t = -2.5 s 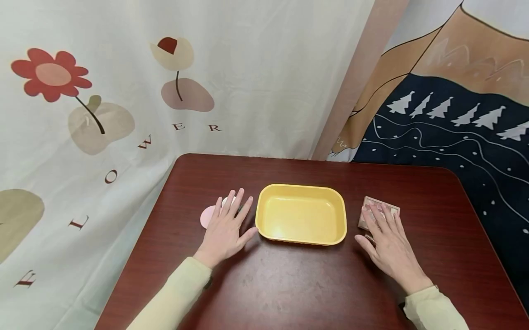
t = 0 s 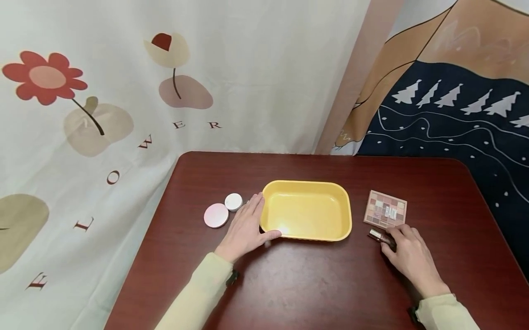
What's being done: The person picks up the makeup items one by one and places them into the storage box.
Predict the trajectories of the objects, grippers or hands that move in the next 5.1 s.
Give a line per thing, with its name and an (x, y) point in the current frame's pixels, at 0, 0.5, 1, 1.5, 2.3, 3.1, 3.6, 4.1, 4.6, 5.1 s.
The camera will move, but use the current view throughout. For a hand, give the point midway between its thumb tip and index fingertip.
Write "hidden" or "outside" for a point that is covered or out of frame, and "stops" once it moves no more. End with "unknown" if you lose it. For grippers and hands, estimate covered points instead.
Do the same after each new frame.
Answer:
small lipstick tube with metallic cap: (380, 237) (380, 238) (380, 238) (380, 238) (380, 235) (376, 229) (372, 226) (363, 224) (351, 222) (343, 221)
right hand: (380, 239) (381, 242) (380, 242) (380, 243) (380, 239) (375, 234) (369, 231) (360, 228) (349, 225) (341, 224)

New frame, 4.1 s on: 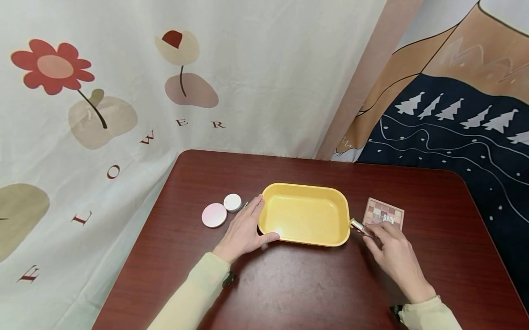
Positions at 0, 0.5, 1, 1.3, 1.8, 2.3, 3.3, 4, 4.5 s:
small lipstick tube with metallic cap: (362, 229) (351, 228) (343, 226) (339, 225) (332, 226) (326, 228) (322, 237) stops
right hand: (359, 233) (348, 230) (340, 229) (336, 229) (329, 229) (321, 230) (320, 238) (318, 238) (331, 220)

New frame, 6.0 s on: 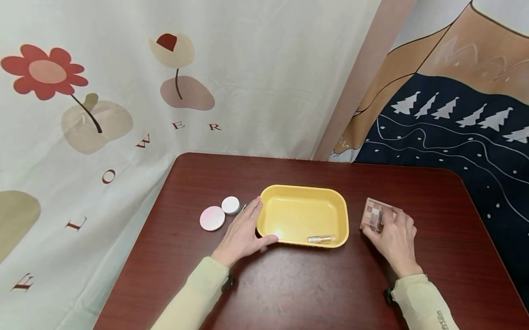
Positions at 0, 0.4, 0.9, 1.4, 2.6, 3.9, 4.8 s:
square eyeshadow palette: (381, 219) (381, 219) (382, 219) (381, 219) (380, 218) (361, 212) (343, 214)
right hand: (368, 218) (371, 219) (369, 219) (370, 219) (372, 220) (352, 216) (338, 221)

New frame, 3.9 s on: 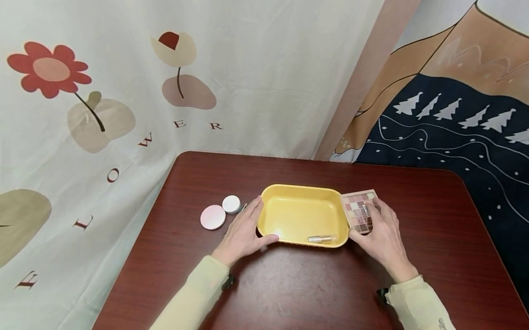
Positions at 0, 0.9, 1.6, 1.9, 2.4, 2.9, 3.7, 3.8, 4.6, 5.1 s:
square eyeshadow palette: (362, 212) (344, 214) (336, 214) (331, 214) (326, 214) (322, 215) (317, 217) stops
right hand: (353, 217) (339, 221) (331, 222) (327, 223) (321, 222) (317, 224) (311, 227) (310, 227) (305, 227) (305, 228)

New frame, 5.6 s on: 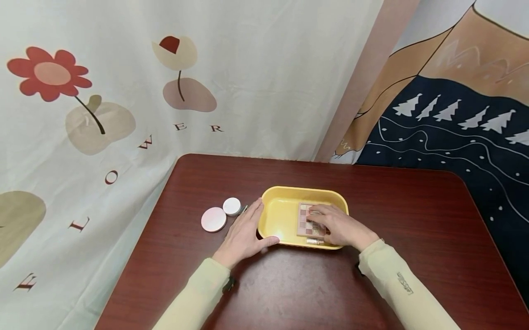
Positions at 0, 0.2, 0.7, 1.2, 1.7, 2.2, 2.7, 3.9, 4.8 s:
right hand: (307, 227) (308, 226) (318, 222) (324, 225) (327, 225) stops

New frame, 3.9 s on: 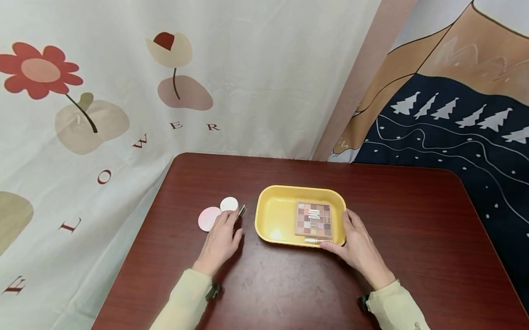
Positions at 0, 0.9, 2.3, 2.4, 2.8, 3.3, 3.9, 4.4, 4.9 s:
slim black makeup tube: (240, 214) (241, 218) (246, 213) (247, 212) (254, 211) (266, 212) (278, 213) (284, 217) (287, 222)
left hand: (233, 221) (229, 226) (236, 220) (238, 219) (246, 216) (257, 215) (269, 219) (275, 219) (275, 224)

